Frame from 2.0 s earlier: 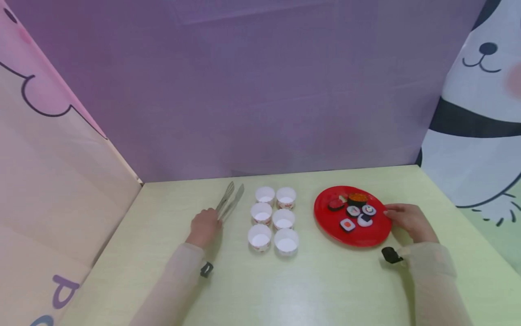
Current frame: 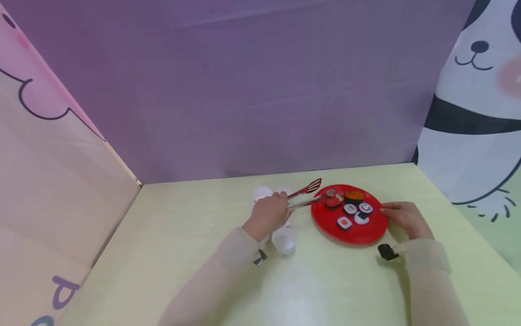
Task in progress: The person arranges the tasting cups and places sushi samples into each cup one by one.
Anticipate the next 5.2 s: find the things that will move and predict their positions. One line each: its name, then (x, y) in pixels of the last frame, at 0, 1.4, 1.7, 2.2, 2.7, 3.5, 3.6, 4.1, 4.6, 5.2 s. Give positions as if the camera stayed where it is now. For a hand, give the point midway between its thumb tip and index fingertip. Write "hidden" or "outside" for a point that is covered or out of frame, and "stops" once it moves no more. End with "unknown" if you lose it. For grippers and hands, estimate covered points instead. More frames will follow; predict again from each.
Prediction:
metal tongs: (300, 198) (316, 204) (316, 204) (315, 204) (314, 204) (309, 202) (306, 201) (292, 198) (277, 194) (259, 193)
red-topped sushi piece: (334, 201) (334, 201) (333, 199) (333, 199) (333, 199) (330, 197) (327, 196) (314, 194) (300, 189) (281, 185)
left hand: (289, 208) (307, 210) (307, 211) (305, 212) (306, 212) (299, 209) (297, 208) (284, 206) (270, 204) (251, 202)

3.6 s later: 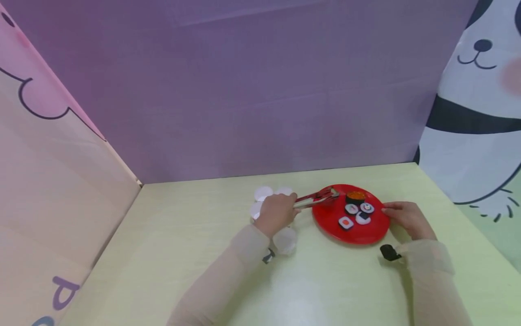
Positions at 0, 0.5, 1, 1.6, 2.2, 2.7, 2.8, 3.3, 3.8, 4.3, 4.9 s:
metal tongs: (307, 201) (293, 198) (278, 194) (260, 193) (245, 195) stops
red-topped sushi piece: (328, 196) (315, 194) (301, 189) (282, 185) (267, 186) (262, 189) stops
left hand: (298, 208) (285, 206) (271, 204) (252, 203) (239, 206) (234, 209) (234, 210) (234, 210) (234, 209) (235, 208) (236, 206)

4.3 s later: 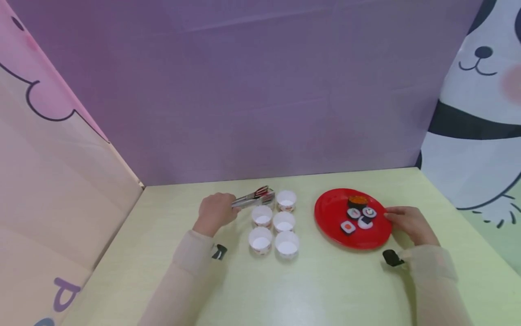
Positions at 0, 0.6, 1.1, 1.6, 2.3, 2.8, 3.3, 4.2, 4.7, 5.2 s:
metal tongs: (245, 200) (246, 200) (245, 199) (243, 197) (265, 198) (289, 208) (309, 217) (322, 227) (326, 230) (324, 231)
left hand: (237, 210) (238, 209) (238, 208) (237, 207) (255, 209) (282, 220) (298, 226) (311, 237) (313, 240) (314, 241)

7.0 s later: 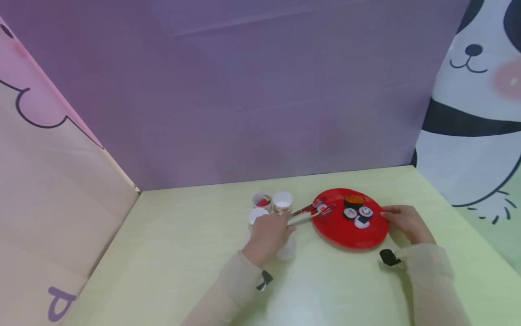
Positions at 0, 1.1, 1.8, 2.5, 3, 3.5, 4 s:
metal tongs: (302, 216) (270, 205) (263, 205) (267, 202) stops
square sushi roll with orange center: (322, 207) (288, 196) (281, 195) (283, 198) (283, 200) (283, 203) (283, 205)
left hand: (293, 224) (263, 214) (256, 214) stops

